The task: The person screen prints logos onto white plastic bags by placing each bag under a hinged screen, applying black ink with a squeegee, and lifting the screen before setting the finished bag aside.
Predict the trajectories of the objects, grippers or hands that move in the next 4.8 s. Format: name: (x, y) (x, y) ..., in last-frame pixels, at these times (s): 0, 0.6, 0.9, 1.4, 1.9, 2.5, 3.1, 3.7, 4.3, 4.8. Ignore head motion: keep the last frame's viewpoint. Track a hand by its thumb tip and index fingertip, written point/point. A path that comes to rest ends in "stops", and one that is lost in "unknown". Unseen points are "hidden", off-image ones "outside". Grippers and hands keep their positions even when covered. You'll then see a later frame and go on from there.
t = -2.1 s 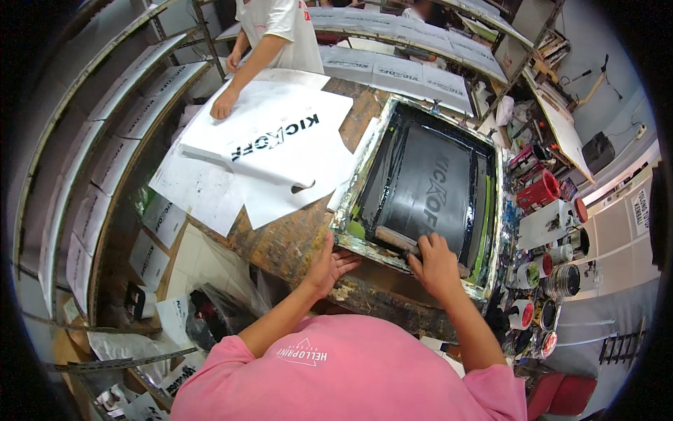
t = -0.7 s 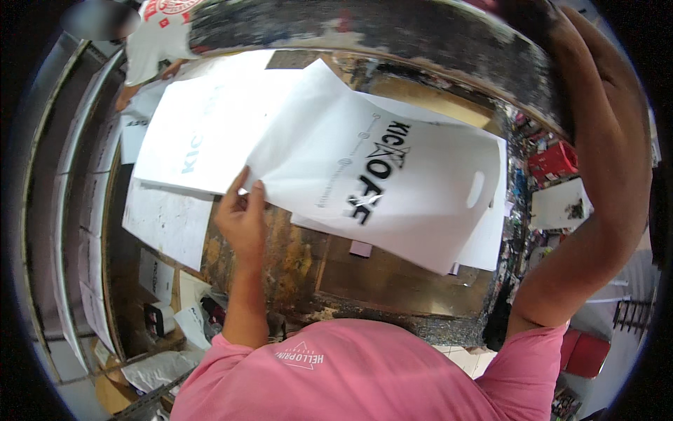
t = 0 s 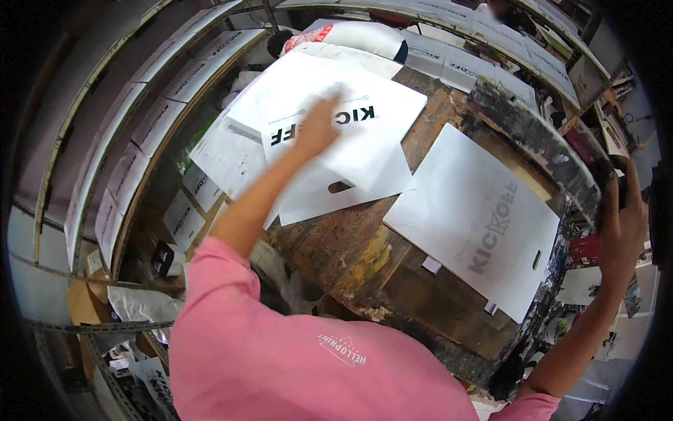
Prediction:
hinged screen printing frame: (542, 147) (487, 219) (481, 212) (484, 222) (503, 229) (553, 157) (579, 154) (582, 181) (548, 254) (519, 229)
wooden squeegee: (594, 158) (456, 294) (482, 253) (515, 167) (493, 266) hidden hidden (596, 146) (499, 275) (486, 297)
white plastic jug: (580, 286) (580, 286) (580, 286) (580, 286) (580, 286) (580, 286) (580, 286) (580, 286) (580, 286) (595, 281)
white plastic bag: (331, 142) (347, 139) (347, 139) (347, 139) (347, 139) (347, 139) (347, 139) hidden hidden hidden
white plastic bag: (475, 221) hidden hidden hidden hidden (482, 225) (413, 196) (313, 156) (345, 153) (345, 153)
left hand: (338, 127)/(337, 94) (369, 245)/(392, 252) (366, 260)/(389, 265) (366, 259)/(394, 263) (329, 244)/(406, 242) (434, 270)/(421, 220) (330, 168)/(323, 140) (250, 113)/(232, 98) (454, 276)/(491, 246) (437, 290)/(466, 273)
right hand: (611, 174)/(620, 158) (450, 304)/(461, 284) (479, 258)/(488, 237) (512, 174)/(519, 169) (490, 286)/(511, 267) (615, 174)/(607, 198) (632, 153)/(621, 190) (621, 169)/(616, 191) (533, 286)/(576, 263) (602, 278)/(618, 293)

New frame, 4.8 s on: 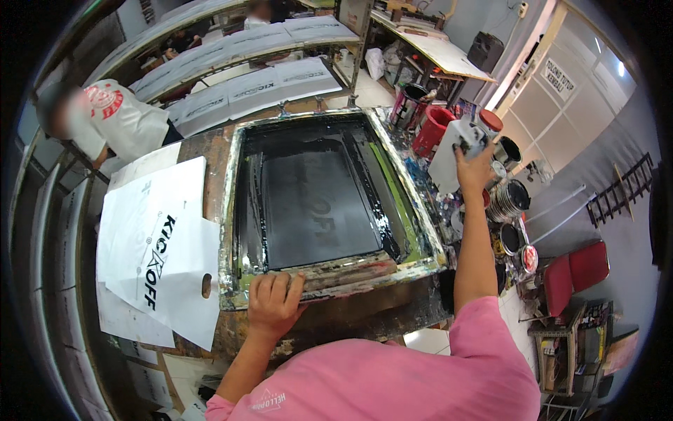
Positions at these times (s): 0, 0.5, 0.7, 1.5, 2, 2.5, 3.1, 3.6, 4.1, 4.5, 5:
hinged screen printing frame: (321, 200) (310, 197) (304, 196) (298, 196) (303, 199) (309, 201) (327, 206) (298, 217) (307, 213) (314, 212) (317, 217)
wooden squeegee: (334, 270) (334, 270) (334, 270) (334, 270) (334, 270) (334, 270) (334, 270) (312, 186) (324, 224) (300, 143) (329, 230)
white plastic jug: (455, 155) (423, 123) (411, 118) (339, 113) (373, 112) (434, 130) (464, 165) (448, 163) stops
left hand: (302, 301)/(300, 275) (302, 294)/(306, 281) (302, 294)/(307, 282) (307, 295)/(313, 283) (306, 297)/(311, 282) (302, 293)/(304, 279) (304, 300)/(301, 270) (309, 301)/(249, 226) (214, 315)/(259, 300) (223, 319)/(264, 306) (220, 318)/(264, 305)
right hand: (458, 146)/(488, 140) (382, 121)/(387, 101) (371, 120)/(372, 106) (296, 126)/(289, 108) (332, 114)/(332, 109) (396, 119)/(406, 106) (465, 159)/(501, 155) (284, 218)/(308, 188) (320, 237)/(307, 223) (292, 149)/(288, 140) (313, 242)/(317, 228)

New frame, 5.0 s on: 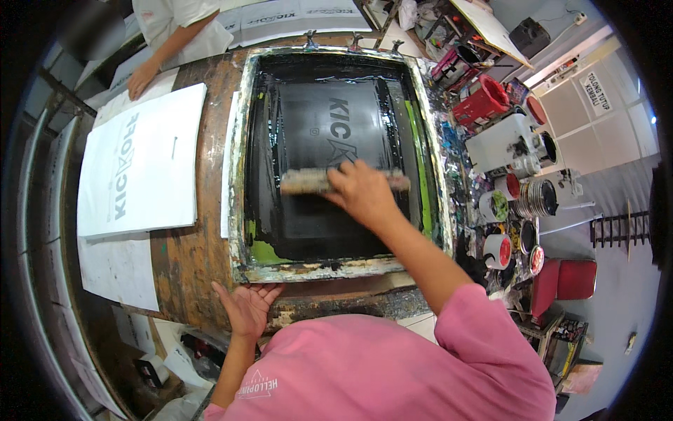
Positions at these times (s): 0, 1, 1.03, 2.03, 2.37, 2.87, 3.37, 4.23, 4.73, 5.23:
hinged screen printing frame: (336, 166) (329, 140) (330, 134) (290, 76) (285, 139) (321, 168) (327, 164) (327, 149) (254, 14) (252, 57)
wooden squeegee: (345, 182) (380, 84) (381, 69) (398, 21) (377, 120) (355, 232) (343, 92) (391, 82) outside outside
white plastic bag: (327, 241) (327, 241) (327, 241) (218, 195) (116, 214) stops
white plastic bag: hidden hidden hidden (325, 219) (325, 219) (325, 219) (325, 219) (325, 219) (317, 160) (240, 188)
left hand: (208, 282)/(260, 265) (288, 246)/(250, 212) (290, 247)/(251, 213) (120, 207)/(108, 187) (199, 271)/(196, 197) (230, 278)/(270, 261) (224, 288)/(267, 266) (294, 250)/(248, 202) (283, 197)/(261, 172) (146, 213)/(135, 197)
right hand: (328, 196)/(336, 180) (354, 114)/(407, 101) (359, 98)/(412, 85) (398, 16)/(430, 0) (367, 164)/(404, 63) (341, 252)/(335, 226) (323, 99)/(332, 88) (372, 115)/(414, 96) outside outside

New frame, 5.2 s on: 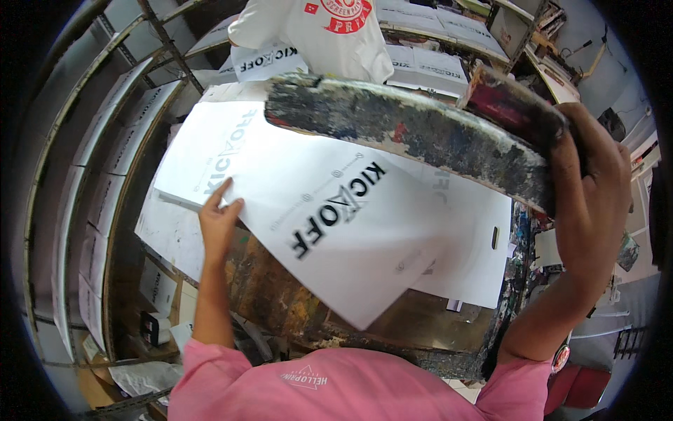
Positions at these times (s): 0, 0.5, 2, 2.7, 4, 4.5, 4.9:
hinged screen printing frame: (421, 126) (436, 198) (420, 222) stops
wooden squeegee: (526, 111) (484, 214) (451, 128) (447, 134) (445, 136) (444, 142) (448, 167)
white plastic bag: (336, 216) (255, 182) (255, 182) (255, 182) (255, 182) (255, 182) hidden
left hand: (239, 202)/(231, 182) (284, 260)/(300, 204) (262, 309)/(313, 291) (262, 308)/(313, 294) stops
right hand: (556, 135)/(561, 111) (485, 237)/(520, 189) (445, 133)/(443, 119) (443, 139)/(444, 127) (442, 140)/(441, 125) (437, 141)/(437, 127) (429, 168)/(438, 159)

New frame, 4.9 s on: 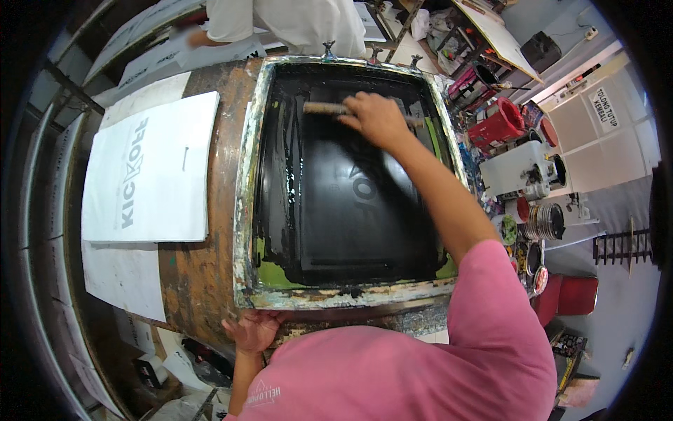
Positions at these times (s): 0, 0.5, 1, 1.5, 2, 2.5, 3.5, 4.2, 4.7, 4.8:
hinged screen printing frame: (347, 181) (355, 182) (351, 182) (350, 179) (360, 190) (384, 193) (300, 54) (312, 100) (342, 182) (341, 178)
wooden squeegee: (363, 114) (370, 259) (360, 249) (350, 104) (379, 281) (446, 115) outside (456, 49) (372, 221) (361, 160)
white plastic bag: hidden hidden hidden hidden hidden (375, 286) (242, 232) (175, 198) (170, 175) (170, 175)
left hand: (214, 323)/(257, 296) (211, 306)/(260, 290) (210, 315)/(267, 293) (209, 324)/(262, 300) (199, 325)/(254, 299) (307, 270)/(259, 230) (144, 215)/(132, 187) (111, 178)/(92, 155) (216, 307)/(265, 282) (225, 300)/(266, 282)
right hand: (341, 120)/(349, 108) (348, 276)/(353, 253) (341, 266)/(342, 245) (330, 111)/(339, 100) (354, 295)/(364, 273) (438, 122)/(468, 96) (520, 50)/(495, 33) (483, 69)/(502, 16) (375, 228)/(366, 205) (360, 170)/(352, 149)

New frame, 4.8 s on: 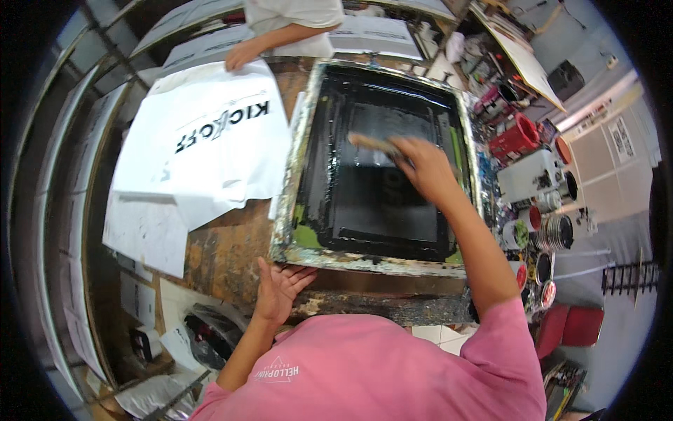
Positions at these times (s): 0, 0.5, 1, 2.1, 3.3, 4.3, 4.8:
hinged screen printing frame: (381, 166) (379, 178) (383, 175) (365, 132) (360, 106) (423, 93) (371, 128)
wooden squeegee: (400, 153) (389, 101) (386, 230) hidden hidden hidden (452, 135)
white plastic bag: (374, 177) (374, 177) (374, 177) (374, 177) (375, 176) (251, 179) (226, 169)
left hand: (255, 257)/(296, 253) (254, 267)/(290, 265) (252, 257)/(292, 256) (337, 246)/(305, 203) (340, 235)/(308, 202) (163, 165)/(157, 138) (273, 218)/(268, 162)
right hand: (398, 160)/(394, 143) (371, 102)/(378, 93) (366, 242)/(376, 223) (452, 98)/(477, 101) (478, 76)/(480, 58) (546, 115)/(552, 100) (465, 149)/(487, 102)

